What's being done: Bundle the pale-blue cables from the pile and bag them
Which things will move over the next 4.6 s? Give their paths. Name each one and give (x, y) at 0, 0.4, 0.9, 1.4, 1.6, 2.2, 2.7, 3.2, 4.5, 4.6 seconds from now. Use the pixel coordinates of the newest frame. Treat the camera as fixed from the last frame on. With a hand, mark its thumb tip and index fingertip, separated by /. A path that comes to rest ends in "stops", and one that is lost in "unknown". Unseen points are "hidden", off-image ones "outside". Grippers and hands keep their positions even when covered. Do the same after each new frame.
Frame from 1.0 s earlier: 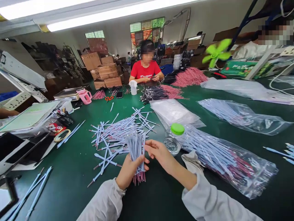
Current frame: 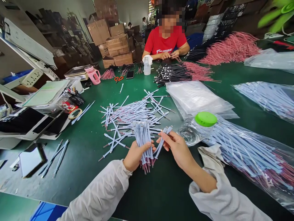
bundle of pale-blue cables: (145, 145) (147, 146) (150, 148) (151, 148) (149, 147) (150, 147) stops
left hand: (153, 142)/(153, 142) (157, 146)/(155, 144) (160, 151)/(158, 148) (155, 144)/(156, 143) (156, 146)/(156, 143) (159, 149)/(159, 147) (158, 148)/(160, 148) (157, 146)/(156, 143) (151, 143)/(150, 143) (153, 144)/(151, 143)
right hand: (162, 133)/(158, 134) (165, 131)/(161, 131) (158, 137)/(162, 142) (160, 135)/(158, 136) (163, 132)/(162, 138) (156, 139)/(162, 143) (156, 138)/(164, 145) (160, 134)/(161, 139) (157, 136)/(157, 136) (158, 136)/(157, 137)

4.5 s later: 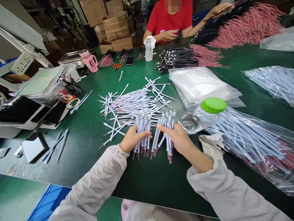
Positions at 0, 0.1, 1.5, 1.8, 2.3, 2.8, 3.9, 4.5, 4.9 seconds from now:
bundle of pale-blue cables: (153, 134) (153, 134) (155, 139) (155, 138) (154, 137) (155, 141) (156, 138) stops
left hand: (152, 132)/(150, 131) (153, 132)/(151, 132) (156, 135)/(156, 141) (152, 137)/(154, 135) (152, 135)/(149, 135) (158, 141)/(159, 143) (155, 135)/(155, 138) (156, 137)/(156, 140) (153, 131)/(156, 136)
right hand: (158, 124)/(158, 125) (159, 124)/(158, 125) (156, 127)/(159, 132) (156, 126)/(162, 129) (157, 125)/(158, 125) (155, 132)/(160, 137) (153, 129)/(158, 133) (154, 130)/(155, 131) (155, 128)/(159, 129)

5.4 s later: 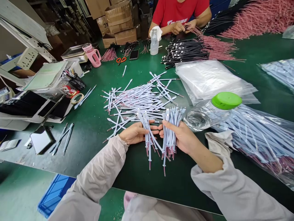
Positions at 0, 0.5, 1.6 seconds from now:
bundle of pale-blue cables: (162, 134) (162, 134) (169, 133)
left hand: (151, 132)/(155, 122) (158, 131)/(158, 129) (164, 135)/(156, 117)
right hand: (162, 121)/(163, 125) (159, 127)/(159, 125) (164, 127)/(162, 125)

